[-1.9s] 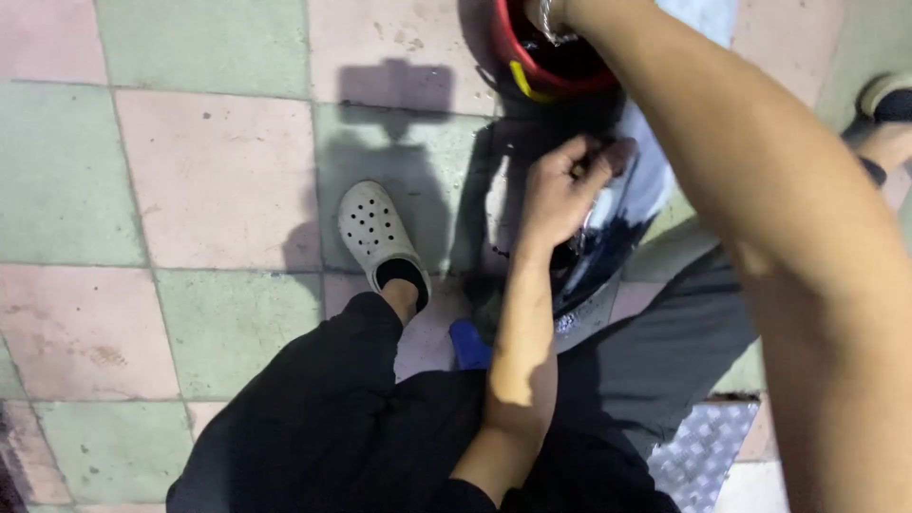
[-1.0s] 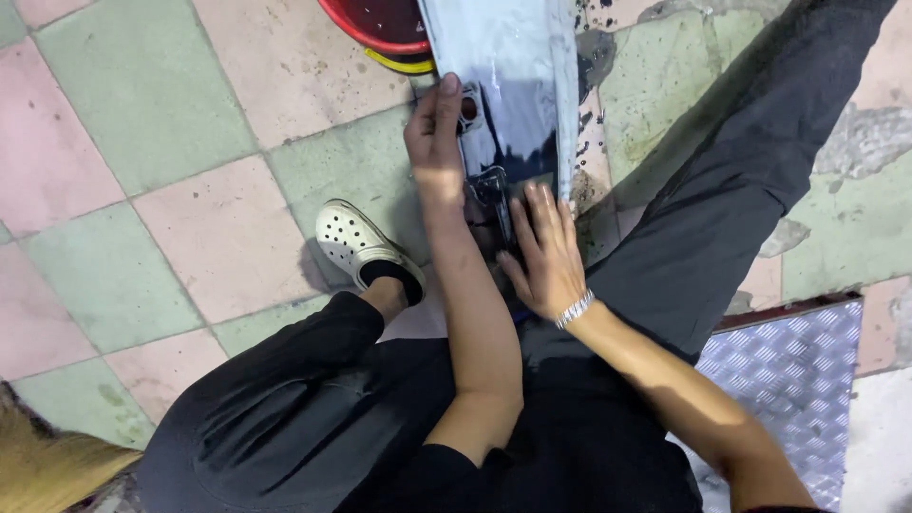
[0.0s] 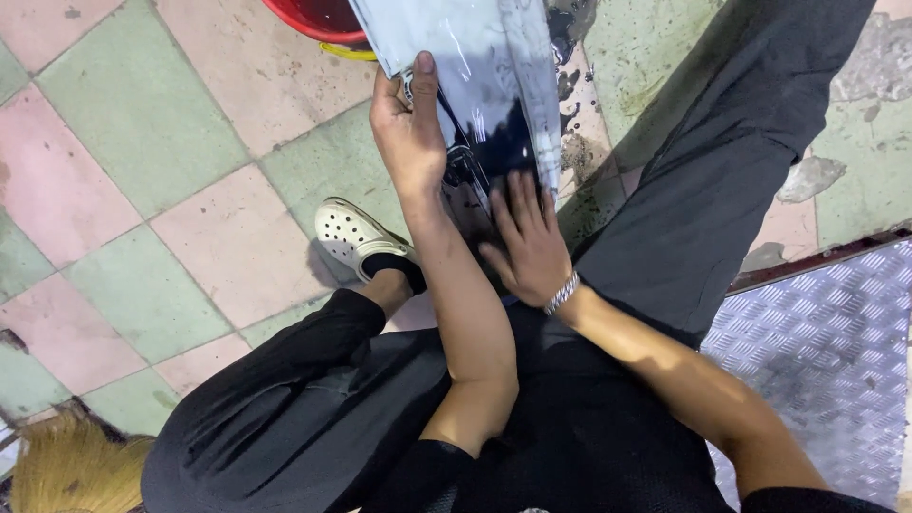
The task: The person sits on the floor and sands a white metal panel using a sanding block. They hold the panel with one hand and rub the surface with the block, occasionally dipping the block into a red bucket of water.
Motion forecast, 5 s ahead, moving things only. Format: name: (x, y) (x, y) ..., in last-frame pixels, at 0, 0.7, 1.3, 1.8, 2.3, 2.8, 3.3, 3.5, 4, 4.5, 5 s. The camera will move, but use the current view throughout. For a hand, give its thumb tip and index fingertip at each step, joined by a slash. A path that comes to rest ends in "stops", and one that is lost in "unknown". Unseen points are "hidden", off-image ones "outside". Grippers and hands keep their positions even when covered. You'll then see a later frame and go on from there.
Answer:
white and black curved panel: (467, 43) (459, 36) (436, 13) (461, 11) (476, 20) (475, 19) (473, 17) (473, 16) stops
small dark sanding block: (516, 178) (498, 60) outside hidden hidden hidden (509, 153) (497, 131) (498, 119) (511, 134) (503, 127)
left hand: (423, 61)/(431, 69) (421, 59)/(428, 57) (420, 55)/(429, 59) (430, 58)/(428, 51) (425, 65)/(421, 52) (427, 53)/(427, 52) (431, 55)/(429, 43) (430, 49)/(430, 40) (429, 50)/(434, 44) (429, 50)/(438, 52) (388, 58)/(417, 37)
right hand: (481, 239)/(495, 180) (453, 156)/(484, 80) (461, 24)/outside (509, 90)/(530, 18) (515, 217)/(550, 150) (488, 235)/(505, 171) (477, 222)/(488, 159) (469, 202)/(480, 136) (468, 188)/(477, 119) (479, 196)/(492, 131) (475, 198)/(477, 130)

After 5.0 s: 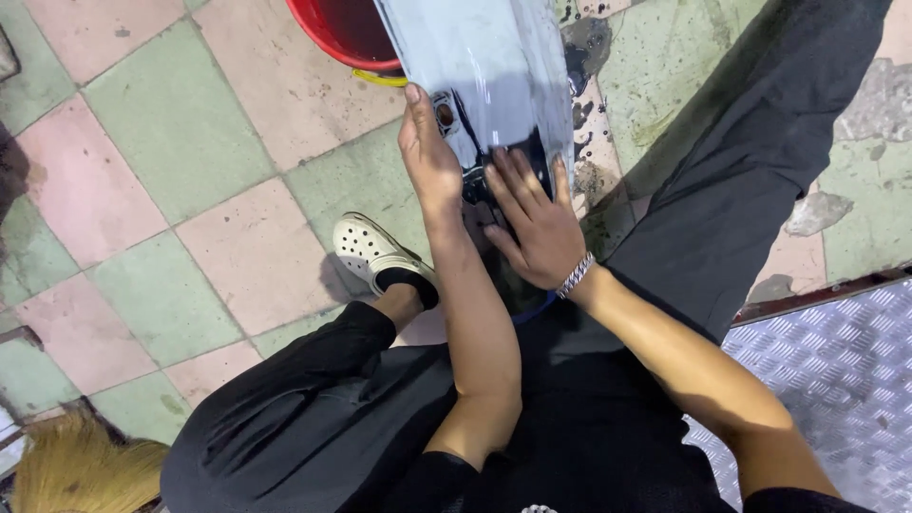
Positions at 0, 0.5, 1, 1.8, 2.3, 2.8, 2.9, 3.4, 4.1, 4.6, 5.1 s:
white and black curved panel: (484, 57) (460, 10) outside outside outside outside stops
small dark sanding block: (512, 161) (493, 131) hidden hidden hidden hidden hidden hidden hidden hidden (527, 151)
left hand: (409, 97)/(436, 78) (410, 76)/(424, 70) (408, 61)/(427, 49) (414, 62)/(432, 48) (420, 59)/(438, 44) (423, 61)/(436, 40) (421, 60)/(435, 38) (426, 60)/(447, 45) (424, 60)/(447, 49) (424, 58)/(460, 60) (415, 53)/(458, 77)
right hand: (483, 226)/(487, 163) (474, 198)/(465, 132) (485, 198)/(486, 132) (492, 206)/(505, 146) (494, 194)/(534, 133) (502, 219)/(536, 161) (520, 221)/(526, 169) (508, 216)/(546, 145) (506, 225)/(530, 154) (500, 216)/(533, 141) (499, 222)/(510, 153)

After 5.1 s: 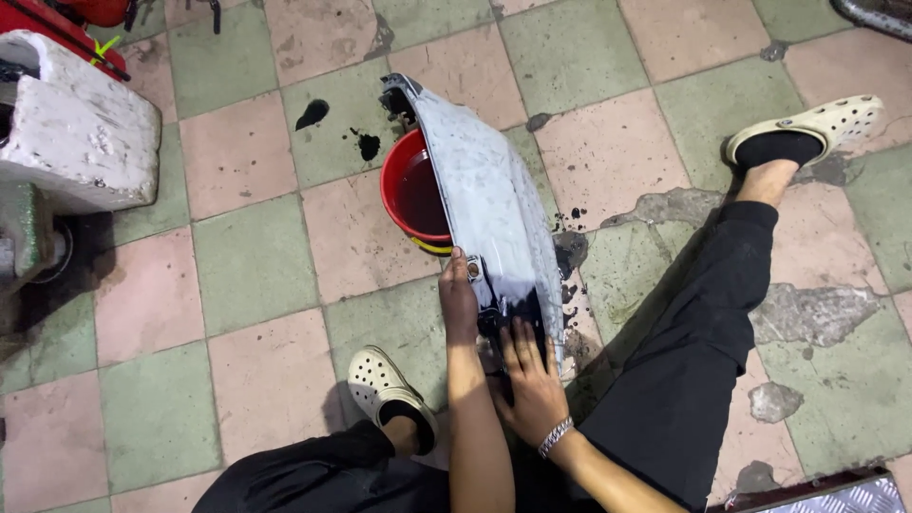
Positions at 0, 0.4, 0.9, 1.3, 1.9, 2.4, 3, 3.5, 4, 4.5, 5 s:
small dark sanding block: (520, 328) (522, 327) (523, 342) (526, 344) (523, 346) (521, 347) hidden hidden (521, 341) hidden hidden
left hand: (454, 252)/(477, 271) (455, 254)/(478, 267) (456, 253)/(480, 276) (458, 255)/(476, 265) (458, 255)/(480, 270) (457, 249)/(480, 265) (458, 250)/(479, 262) (458, 249)/(474, 254) (457, 241)/(470, 245) (457, 249)/(474, 252) (459, 246)/(479, 250)
right hand: (493, 383)/(508, 325) (493, 386)/(510, 327) (497, 392)/(515, 341) (500, 389)/(524, 339) (491, 374)/(531, 323) (500, 402)/(517, 344) (494, 380)/(526, 320) (496, 390)/(521, 333) (493, 405)/(509, 338) (495, 380)/(525, 316) (492, 372)/(530, 314)

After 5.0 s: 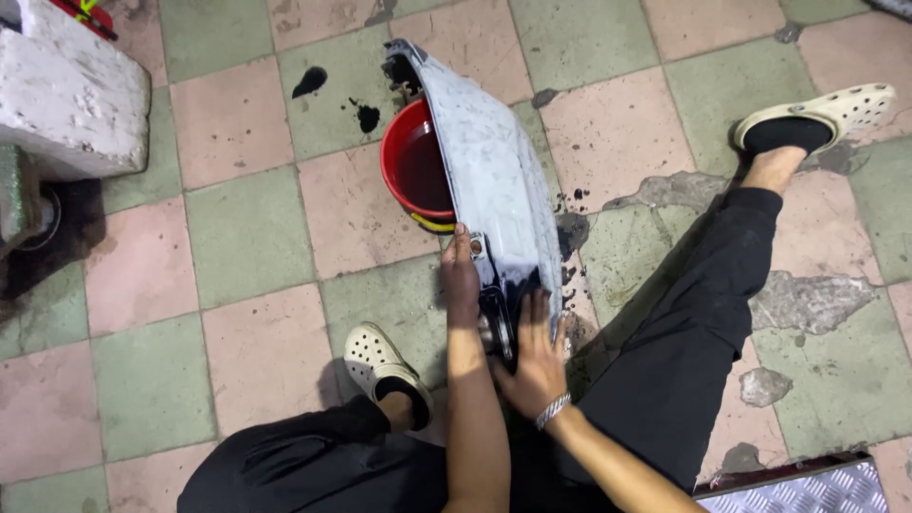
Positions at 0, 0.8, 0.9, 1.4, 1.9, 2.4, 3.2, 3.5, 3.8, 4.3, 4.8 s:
white and black curved panel: (494, 194) (493, 199) (492, 197) (491, 192) (491, 198) (489, 198) (491, 195) (495, 202) (495, 207) (506, 225) (505, 233)
small dark sanding block: hidden hidden (519, 320) hidden hidden hidden hidden (521, 344) (518, 351) (535, 327) (536, 309)
right hand: (488, 359)/(527, 302) (494, 364)/(524, 305) (490, 373)/(514, 315) (493, 368)/(522, 305) (489, 376)/(515, 318) (496, 382)/(508, 324) (492, 385)/(517, 320) (485, 402)/(511, 336) (486, 405)/(512, 340) (489, 387)/(527, 325) (493, 374)/(528, 313)

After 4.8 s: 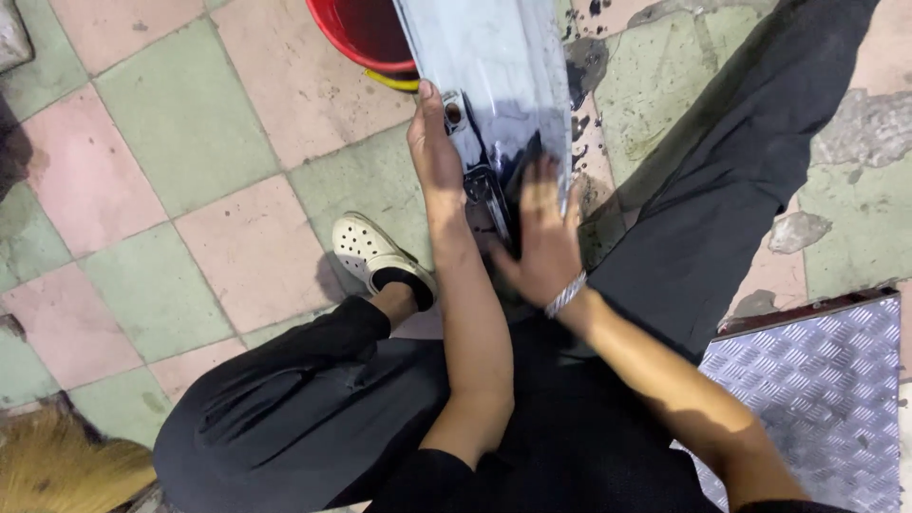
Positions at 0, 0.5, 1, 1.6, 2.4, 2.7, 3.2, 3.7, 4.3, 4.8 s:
white and black curved panel: (492, 64) (491, 76) (495, 86) (507, 90) (504, 100) (505, 98) (507, 96) (514, 100) (517, 101) (522, 102)
small dark sanding block: (539, 168) (524, 195) (521, 196) (522, 209) (529, 223) (527, 219) (515, 187) (520, 187) (532, 208) (528, 211)
left hand: (425, 96)/(438, 82) (427, 99)/(436, 87) (429, 104)/(438, 90) (439, 98)/(462, 88) (444, 94)/(482, 111) (445, 97)/(480, 114) (451, 96)/(485, 105) (461, 101)/(488, 98) stops
right hand: (491, 251)/(528, 177) (481, 263)/(518, 194) (483, 262)/(508, 197) (513, 223)/(538, 193) (524, 217)/(528, 206) (511, 215)/(521, 203) (496, 179)/(512, 172) (503, 183)/(522, 175) (515, 196)/(531, 187) (519, 205)/(532, 181)

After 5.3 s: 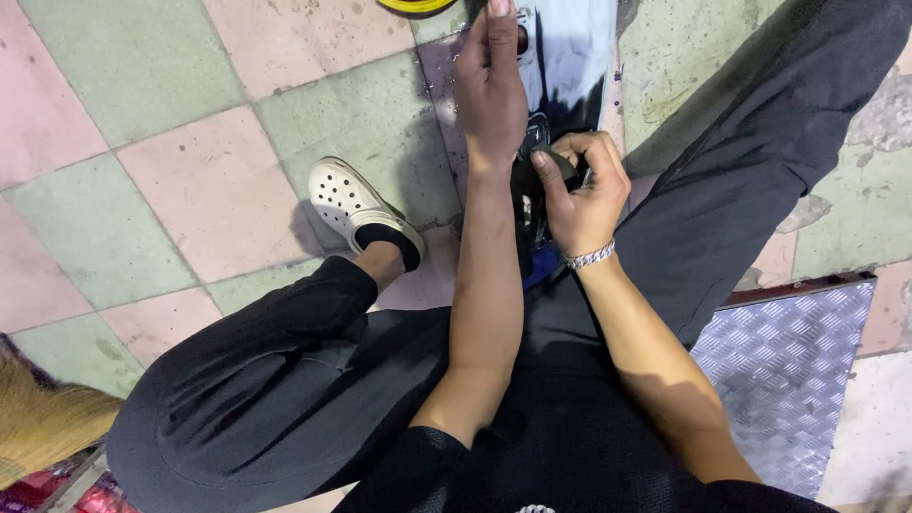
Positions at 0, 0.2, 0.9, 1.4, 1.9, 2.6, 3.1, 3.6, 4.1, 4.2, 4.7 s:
small dark sanding block: (553, 167) (553, 152) (560, 149) (560, 147) (557, 165) (560, 152) (557, 161) (567, 144) (566, 150) (565, 169) (564, 166)
left hand: (496, 22)/(528, 33) (497, 23)/(527, 36) (500, 20)/outside (502, 22)/(527, 7) (496, 18)/(528, 22) (501, 16)/(526, 29) (502, 16)/(528, 47) (510, 15)/(535, 29) (511, 13)/(540, 24) (513, 14)/(538, 42) (508, 14)/(530, 48)
right hand: (538, 156)/(556, 153) (533, 138)/(557, 137) (541, 137)/(563, 138) (536, 135)/(558, 136) (542, 146)/(561, 153) (541, 137)/(563, 140) (542, 142)/(562, 148) (541, 133)/(565, 132) (544, 136)/(565, 139) (547, 150)/(565, 156) (547, 150)/(567, 154)

